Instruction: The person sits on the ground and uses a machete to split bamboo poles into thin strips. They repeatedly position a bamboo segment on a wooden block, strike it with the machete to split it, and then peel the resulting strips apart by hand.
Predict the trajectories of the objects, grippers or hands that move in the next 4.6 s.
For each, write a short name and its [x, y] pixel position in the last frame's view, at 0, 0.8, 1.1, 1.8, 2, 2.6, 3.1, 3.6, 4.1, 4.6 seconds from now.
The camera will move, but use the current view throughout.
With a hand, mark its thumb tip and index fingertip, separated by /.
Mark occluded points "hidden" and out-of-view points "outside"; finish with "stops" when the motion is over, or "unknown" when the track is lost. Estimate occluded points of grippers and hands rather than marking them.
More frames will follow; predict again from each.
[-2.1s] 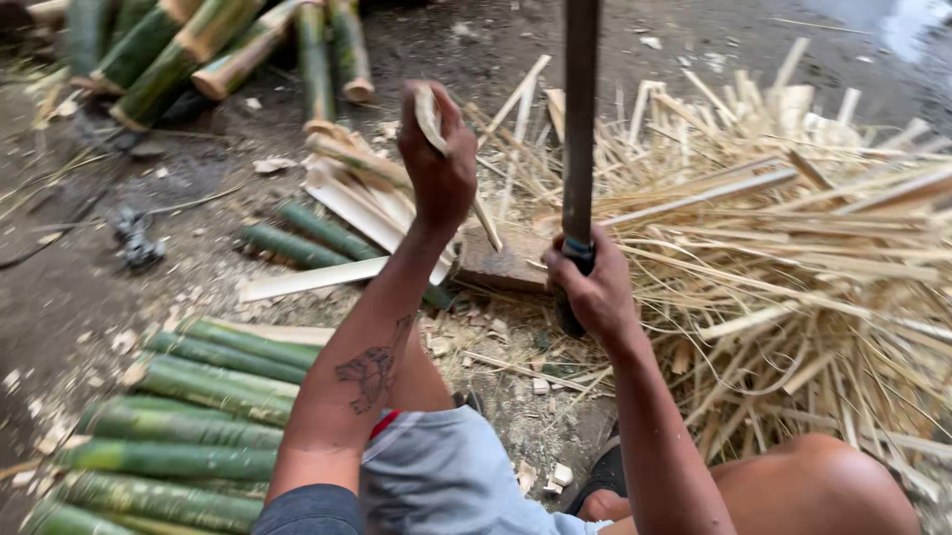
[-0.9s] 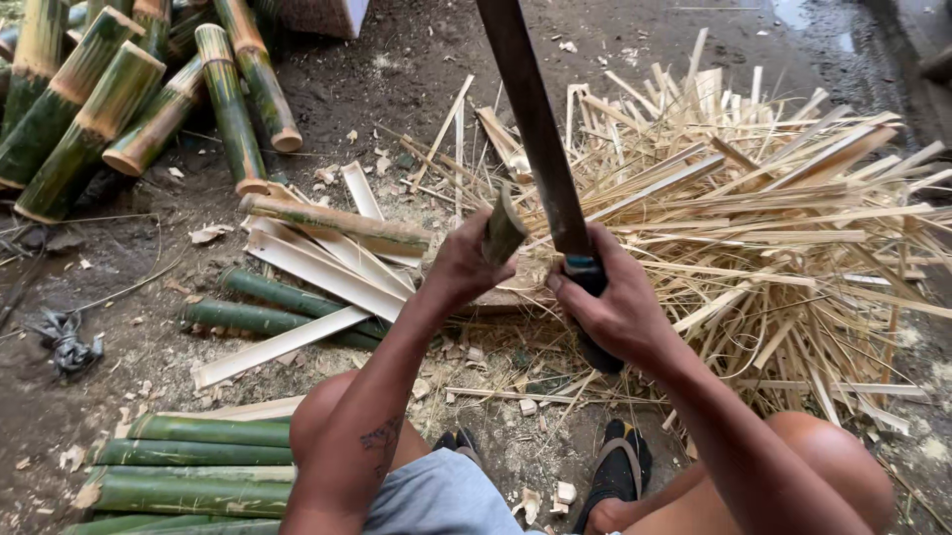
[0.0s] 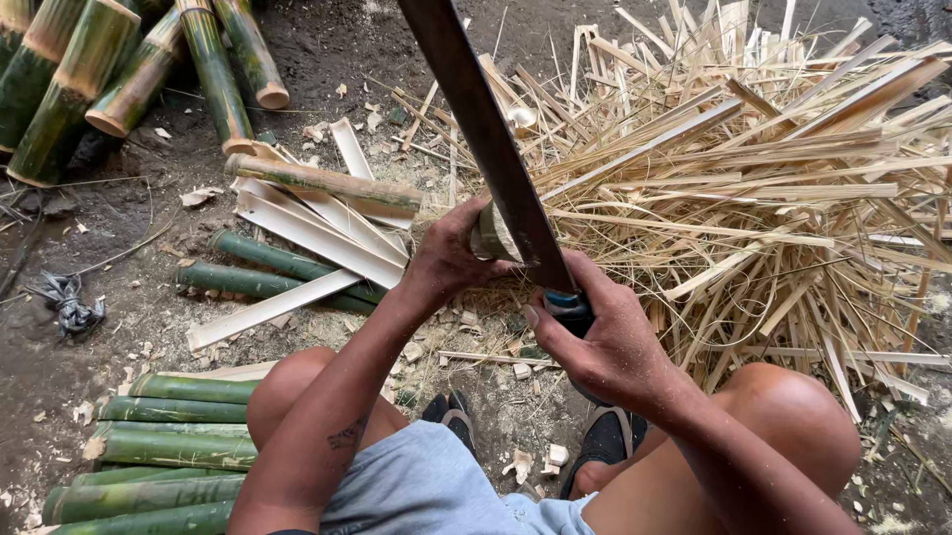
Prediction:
machete: [506, 178] [510, 167] [501, 164] [509, 160] [482, 170] [470, 238] [489, 231] [512, 257] [488, 274] [503, 148]
green split bamboo piece: [492, 238] [497, 217] [503, 220] [514, 221] [494, 237] [481, 243] [527, 207] [543, 158] [412, 152] [376, 156]
left hand: [515, 267]/[505, 198] [519, 246]/[499, 210] [518, 246]/[499, 212] [518, 251]/[500, 212] [504, 260]/[464, 202] [482, 141]/[443, 93] [429, 105]/[433, 97] [436, 128]/[437, 105] [412, 104]/[409, 89] [377, 115]/[387, 118]
right hand: [532, 316]/[533, 266] [536, 297]/[566, 282] [553, 303]/[578, 286] [547, 303]/[575, 286] [527, 307]/[550, 291] [500, 298]/[511, 264] [520, 294]/[528, 287] [508, 282]/[524, 285] [484, 292]/[500, 282] [480, 263]/[491, 256]

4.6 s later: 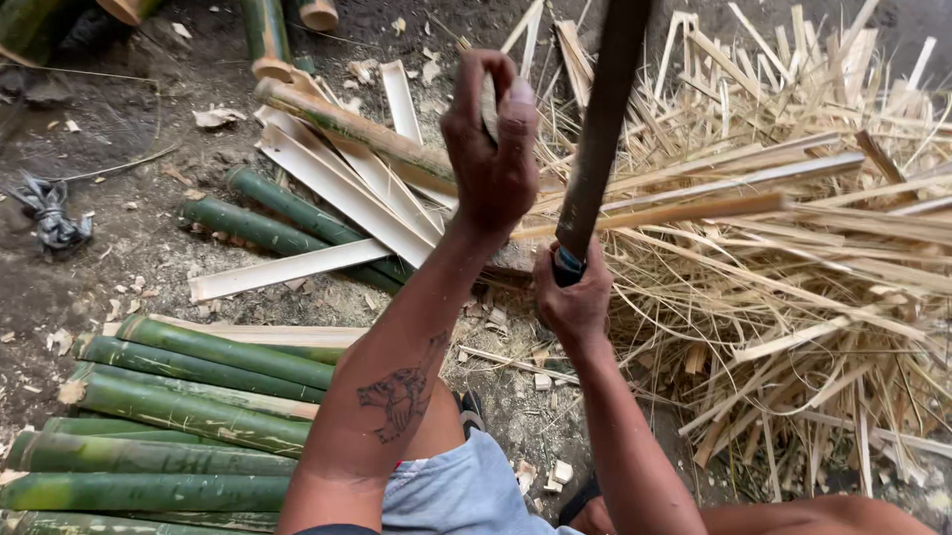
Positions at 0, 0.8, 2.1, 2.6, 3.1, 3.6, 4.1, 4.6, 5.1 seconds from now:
machete: [598, 141] [533, 259] [515, 213] [482, 233] [545, 260] [558, 249] [542, 257] [585, 282] [528, 242]
green split bamboo piece: [494, 141] [487, 169] [550, 205] [523, 187] [518, 160] [543, 205] [509, 185] [546, 197] [577, 203]
left hand: [516, 95]/[516, 95] [482, 100]/[487, 111] [508, 170]/[480, 156] [470, 158]/[436, 134] [453, 71]/[447, 74] [492, 153]/[474, 175] [442, 108]/[431, 135] [513, 142]/[499, 166] [541, 162]/[534, 176]
right hand: [540, 262]/[552, 256] [540, 317]/[549, 316] [522, 324]/[526, 331] [510, 313]/[515, 309] [536, 315]/[545, 319] [541, 293]/[546, 299] [534, 288]/[536, 296] [578, 334]/[578, 341] [542, 330]/[549, 323]

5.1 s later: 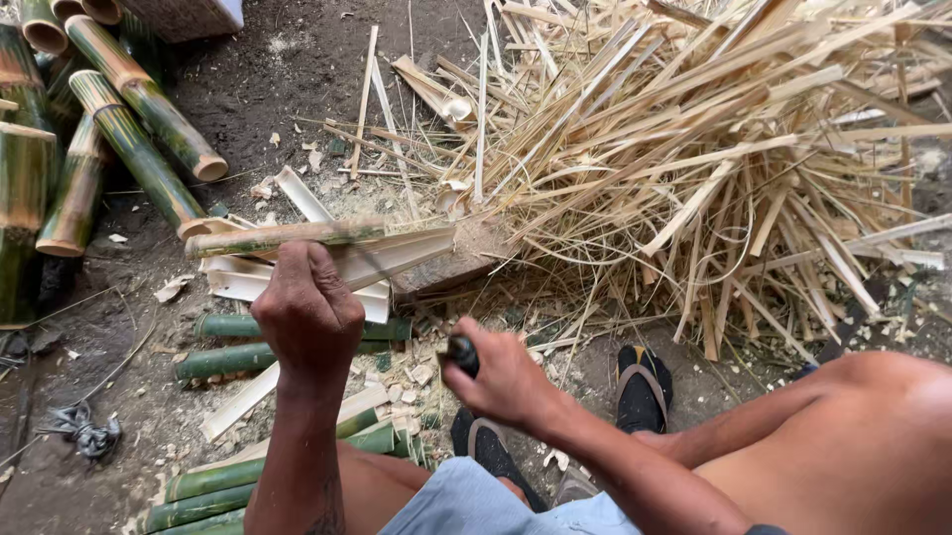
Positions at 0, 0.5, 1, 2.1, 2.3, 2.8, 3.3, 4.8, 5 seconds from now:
machete: [402, 294] [385, 288] [444, 274] [495, 268] [508, 277] [405, 270] [457, 263] [448, 256] [473, 273]
green split bamboo piece: [375, 257] [347, 256] [358, 270] [358, 261] [354, 246] [357, 254] [336, 243] [353, 230] [342, 238]
left hand: [315, 250]/[324, 261] [258, 242]/[271, 253] [305, 243]/[313, 270] [272, 226]/[297, 229] [298, 209]/[292, 195] [324, 234]/[313, 244] [302, 219]/[290, 226] [302, 193]/[296, 213] [271, 199]/[268, 218]
right hand: [456, 358]/[463, 347] [446, 340]/[450, 328] [495, 349]/[503, 347] [518, 318]/[531, 317] [530, 328]/[539, 339] [468, 358]/[472, 359] [495, 308]/[502, 319] [482, 315]/[489, 330] [500, 323]/[508, 331]

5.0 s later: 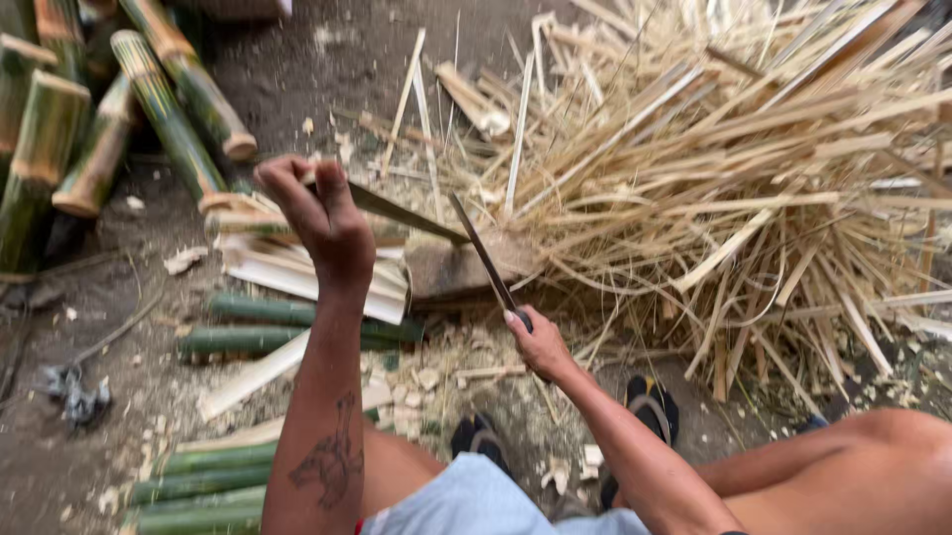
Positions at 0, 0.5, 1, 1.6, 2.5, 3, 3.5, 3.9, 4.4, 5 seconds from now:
machete: [488, 265] [521, 291] [530, 282] [492, 272] [491, 264] [478, 246] [490, 257] [440, 250] [453, 239] [491, 273]
green split bamboo piece: [384, 208] [429, 313] [406, 189] [395, 246] [390, 203] [384, 200] [392, 199] [407, 224] [423, 225] [402, 234]
left hand: [322, 157]/[312, 176] [437, 237]/[444, 243] [438, 203]/[427, 171] [278, 208]/[318, 223] [339, 164]/[325, 146] [339, 143]/[267, 158] [367, 156]/[333, 143] [369, 212]/[376, 188] [377, 220]/[398, 212] [351, 202]/[360, 189]
right hand: [508, 318]/[513, 328] [538, 326]/[540, 344] [542, 336]/[546, 339] [494, 308]/[498, 326] [505, 311]/[508, 321] [497, 306]/[499, 315] [505, 313]/[511, 328] [490, 349]/[493, 346] [511, 336]/[516, 337] [501, 320]/[506, 328]

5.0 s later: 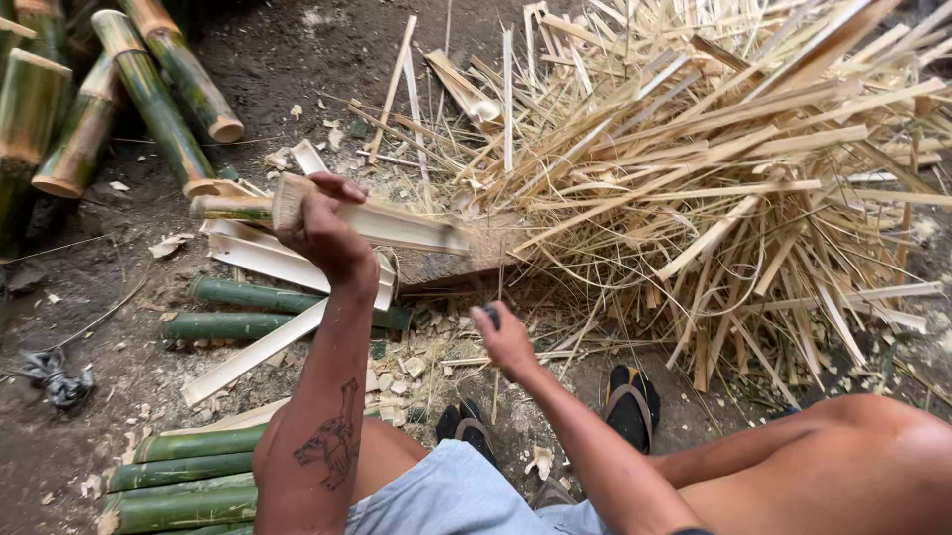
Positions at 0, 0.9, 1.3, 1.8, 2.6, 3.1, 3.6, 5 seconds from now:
machete: [469, 267] [93, 235] outside [218, 448] [231, 261] [282, 186] [481, 227] [435, 161]
green split bamboo piece: [375, 223] outside outside outside stops
green-brown split bamboo piece: [278, 260] [278, 260] [278, 260] [278, 260] [251, 285] [151, 205] [363, 208] [459, 230]
left hand: [325, 195]/[334, 182] outside outside [242, 507]/[202, 526] [333, 296]/[329, 290] [10, 237]/[3, 231] [272, 191]/[244, 180] [481, 266]/[454, 222]
right hand: [479, 313]/[485, 321] [252, 371]/[279, 333] outside [289, 484]/[303, 457] [278, 353]/[303, 329] [311, 307]/[331, 286] [488, 312]/[503, 291] [493, 327]/[487, 279]

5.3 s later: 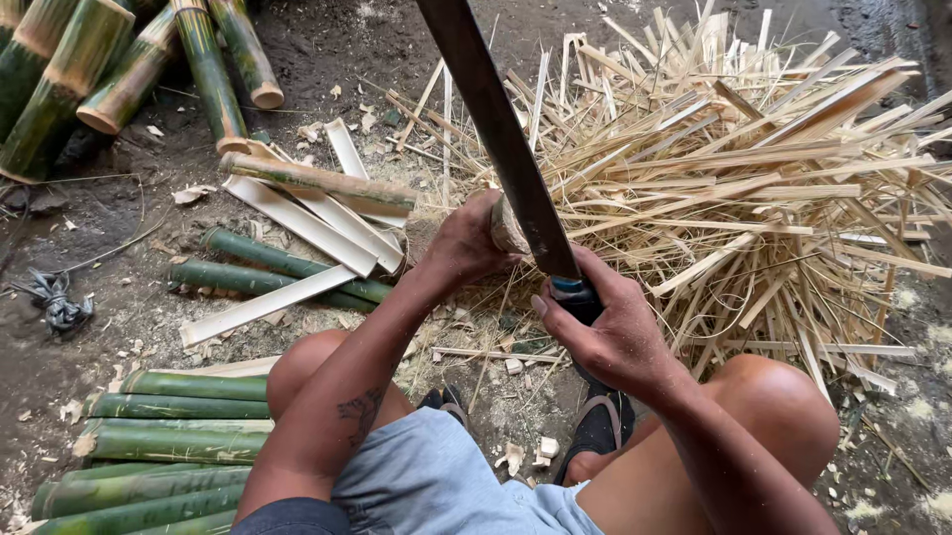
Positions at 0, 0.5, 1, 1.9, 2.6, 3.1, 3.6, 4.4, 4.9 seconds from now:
machete: [513, 163] [513, 173] [527, 172] [510, 158] [521, 148] [505, 146] [517, 154] [491, 240] [480, 277]
green-brown split bamboo piece: [503, 227] [502, 224] [511, 219] [512, 212] [518, 210] [510, 214] [468, 189] [537, 188] [452, 109]
left hand: [524, 256]/[513, 210] [526, 254]/[512, 201] [531, 241]/[513, 203] [524, 232]/[507, 206] [527, 237]/[511, 203] [503, 248]/[473, 207] unknown
right hand: [540, 309]/[539, 259] [535, 308]/[537, 263] [546, 299]/[559, 234] [549, 290]/[569, 271] [552, 282]/[573, 268] [552, 277]/[570, 261] [538, 258]/[553, 235] [508, 282]/[515, 275] [458, 267]/[472, 258]

